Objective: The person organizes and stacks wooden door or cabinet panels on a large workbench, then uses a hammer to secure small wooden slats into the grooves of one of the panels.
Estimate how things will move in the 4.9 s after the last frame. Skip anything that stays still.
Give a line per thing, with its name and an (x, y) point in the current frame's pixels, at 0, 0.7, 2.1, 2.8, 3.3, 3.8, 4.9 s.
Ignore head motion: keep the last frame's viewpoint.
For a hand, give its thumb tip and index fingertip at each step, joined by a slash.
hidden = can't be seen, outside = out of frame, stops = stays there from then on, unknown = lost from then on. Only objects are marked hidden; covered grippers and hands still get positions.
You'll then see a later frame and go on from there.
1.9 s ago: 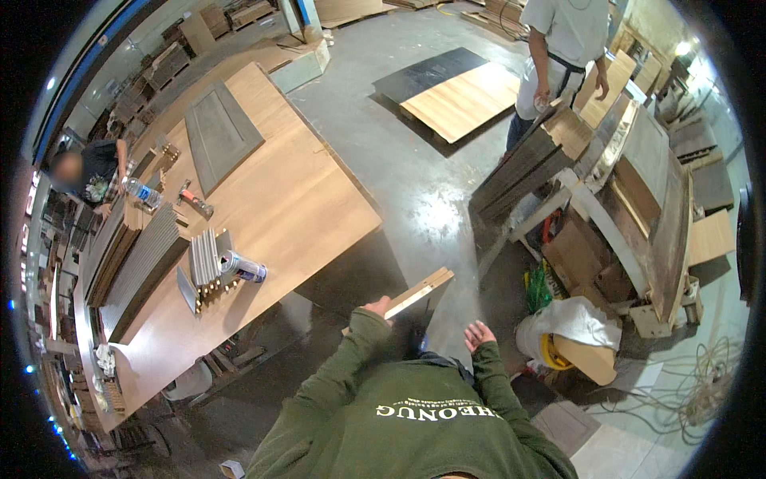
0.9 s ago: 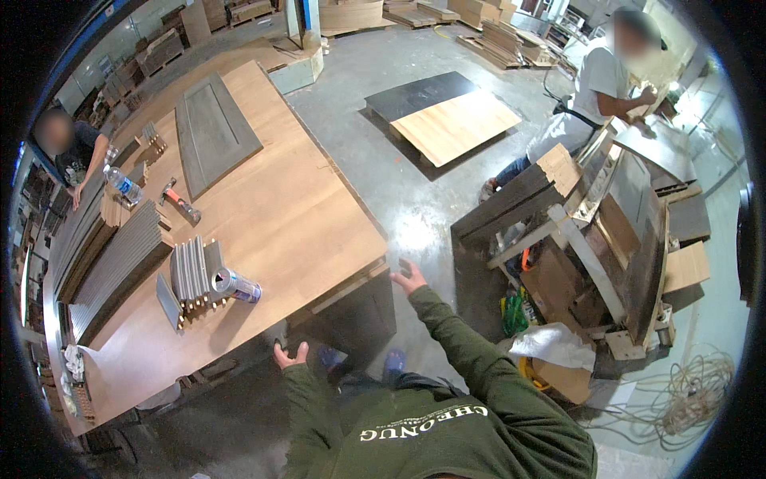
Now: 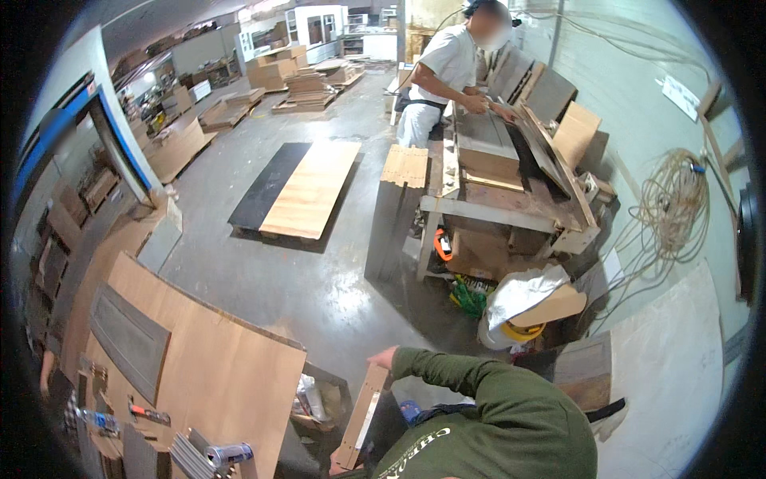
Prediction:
stack of assembled gray cabinet doors: (372, 418) (347, 399) (337, 395) (337, 395) (337, 395) (337, 395) hidden
left hand: (340, 450)/(336, 453) (338, 435)/(317, 432) (366, 428)/(360, 429) outside/(378, 468) outside outside outside/(222, 476)
right hand: (387, 383)/(372, 367) (359, 366)/(340, 340) (448, 402)/(450, 404) (409, 462)/(383, 478) outside outside outside

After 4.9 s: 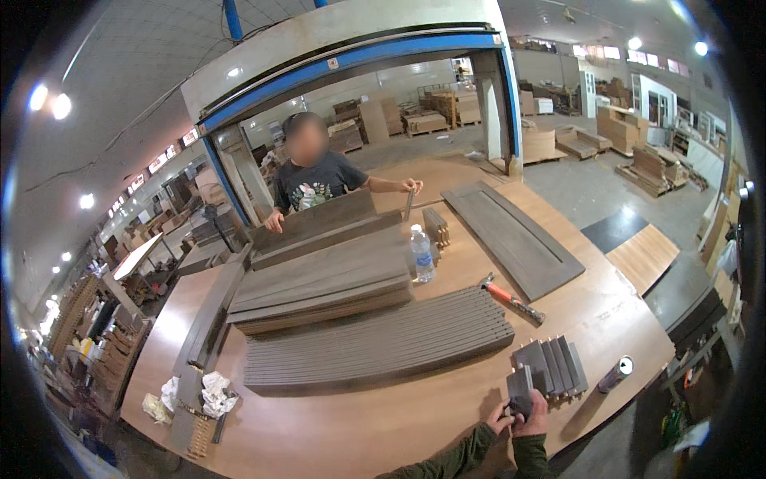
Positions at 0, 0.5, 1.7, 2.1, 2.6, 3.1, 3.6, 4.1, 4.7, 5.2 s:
short gray rail with dowels: (518, 393) (413, 428) (333, 415) (356, 389) (409, 378) (473, 375) (476, 394) (491, 391) (550, 387) (504, 363)
long grooved gray stile: (385, 372) (385, 372) (388, 384) (397, 402) (386, 411) (422, 413) (374, 407) (370, 406) (372, 421) (378, 414)
left hand: (511, 417)/(510, 397) (413, 434)/(411, 419) (313, 403)/(351, 400) (351, 401)/(369, 381) (399, 385)/(414, 375) (466, 389)/(468, 381) (470, 401)/(471, 394) (480, 402)/(481, 389) (349, 418)/(349, 412) (329, 425)/(324, 416)
right hand: (521, 416)/(532, 394) (424, 443)/(440, 422) (492, 357)/(517, 348) (487, 390)/(511, 380) (481, 412)/(492, 400) (480, 412)/(489, 401) (477, 412)/(487, 401) (498, 402)/(516, 380) (537, 384)/(566, 367) (476, 373)/(517, 356)

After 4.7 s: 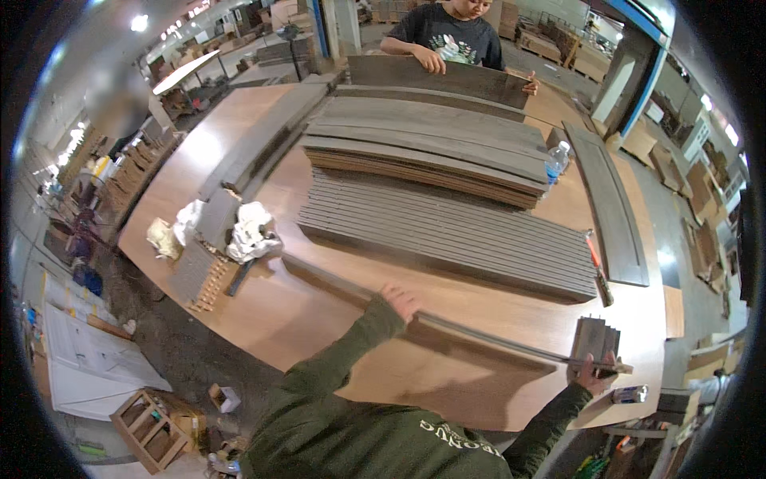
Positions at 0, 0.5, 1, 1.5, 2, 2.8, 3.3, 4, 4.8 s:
short gray rail with dowels: (598, 365) (584, 323) (579, 311) (593, 324) (586, 317) (548, 298) (546, 293) (542, 314) (604, 348)
long grooved gray stile: (437, 323) (449, 318) (449, 306) (422, 295) (418, 293) (482, 301) (480, 301) (418, 298) (441, 313)
black-handled claw hammer: (241, 273) (241, 273) (241, 273) (241, 273) (253, 267) (541, 289) (562, 284) (378, 251) (264, 283)
left hand: (412, 311)/(416, 304) (380, 311)/(380, 298) (385, 306)/(381, 293) (288, 256)/(283, 250) (269, 292)/(272, 293) (504, 300)/(507, 276) (520, 301)/(519, 283) (375, 291)/(370, 280) (416, 181)/(403, 146)
right hand: (591, 356)/(615, 356) (561, 318)/(592, 321) (564, 302)/(583, 311) (577, 319)/(604, 319) (571, 312)/(606, 312) (528, 297)/(563, 299) (527, 297)/(563, 298) (565, 318)/(548, 304) (589, 333)/(602, 335)

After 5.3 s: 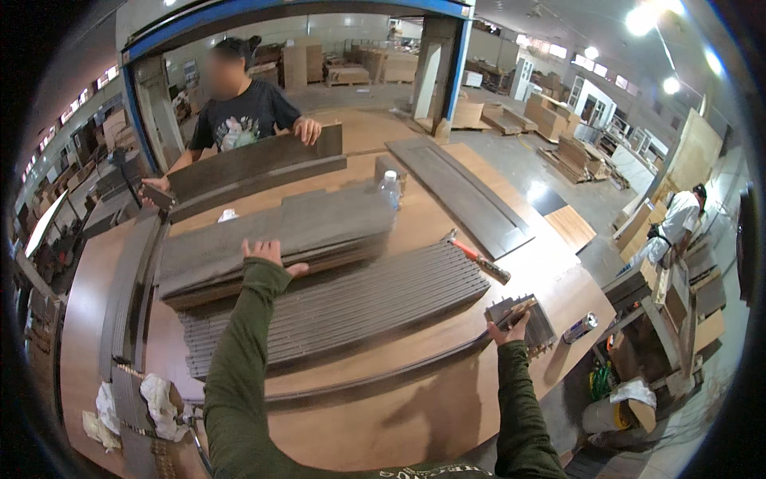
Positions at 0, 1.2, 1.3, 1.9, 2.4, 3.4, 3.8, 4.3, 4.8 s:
short gray rail with dowels: (512, 316) (505, 307) (505, 307) (509, 303) (510, 305) (515, 306) (500, 302) (490, 290) (495, 293)
long grooved gray stile: (359, 383) (381, 382) (381, 383) (385, 380) (366, 383) (338, 385) (328, 393) (333, 382) (332, 383)
thin gray wooden panel: (285, 243) (391, 355) (390, 355) (388, 346) (407, 350) (339, 356) (328, 370) (330, 363) (326, 361)
left hand: (304, 272)/(271, 246) (316, 377)/(326, 358) (317, 378)/(327, 358) (321, 360)/(333, 346) (326, 373)/(337, 357) (237, 390)/(208, 372) (229, 410)/(203, 396) (219, 406)/(203, 399) (230, 406)/(211, 401)
right hand: (513, 316)/(510, 308) (488, 318)/(502, 293) (488, 318)/(502, 293) (493, 303)/(500, 293) (496, 300)/(501, 300) (515, 284)/(517, 282) (502, 275)/(506, 275) (491, 267)/(495, 268) (498, 268)/(500, 268)

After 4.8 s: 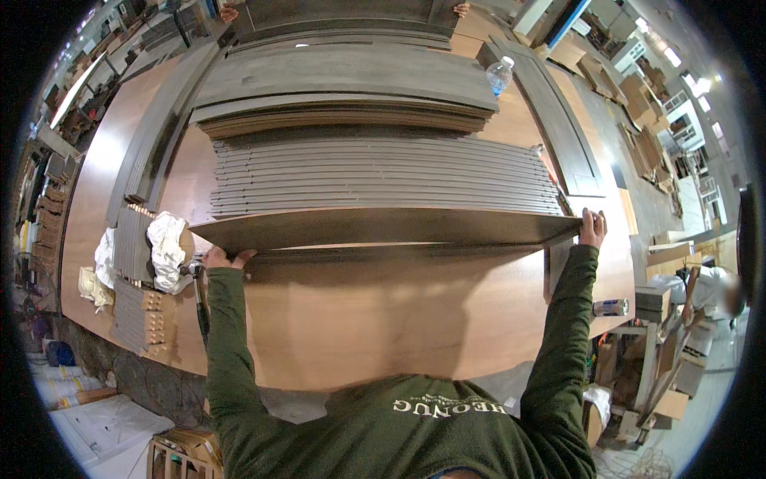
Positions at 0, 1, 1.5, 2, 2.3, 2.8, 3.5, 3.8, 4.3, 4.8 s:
short gray rail with dowels: (571, 232) (579, 227) (579, 227) (579, 227) (579, 224) (584, 234) (588, 214) (589, 212) stops
long grooved gray stile: (383, 253) (383, 261) (387, 265) (390, 254) (405, 250) (408, 244) (387, 246) (389, 245) (390, 242) (391, 239)
thin gray wooden panel: (385, 226) (380, 239) (416, 247) (469, 253) (464, 238) (415, 229) (401, 222) (392, 232) (411, 215) (416, 209)
left hand: (253, 252)/(232, 244) (233, 256)/(244, 250) (240, 257)/(234, 244) (206, 225)/(181, 217) (202, 218)/(184, 207) (248, 225)/(208, 197) (194, 311)/(179, 305) (273, 274)/(243, 249) (157, 328)/(142, 337) (148, 276)/(135, 278)
right hand: (584, 211)/(584, 212) (468, 236)/(472, 226) (472, 243)/(472, 237) (480, 226)/(499, 195) (605, 218)/(605, 211) (593, 218)/(611, 223) (592, 195)/(609, 196) (598, 193)/(608, 192) (593, 188)/(607, 191) (588, 186)/(603, 191)

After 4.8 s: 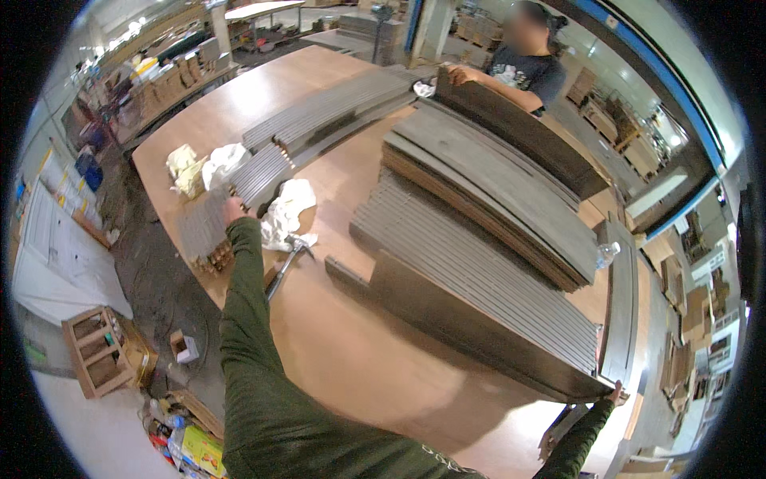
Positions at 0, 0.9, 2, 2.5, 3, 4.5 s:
long grooved gray stile: (443, 338) (444, 344) (439, 353) (446, 345) (441, 353) (444, 363)
thin gray wooden panel: (479, 328) (468, 333) (463, 339) (467, 332) (462, 340) (459, 344)
short gray rail with dowels: (227, 211) (300, 190) (331, 262) (384, 263) (358, 245) (362, 251)
left hand: (252, 210)/(240, 201) (288, 172)/(274, 164) (338, 254)/(317, 213) (398, 264)/(384, 234) (371, 239)/(353, 207) (361, 253)/(350, 222)

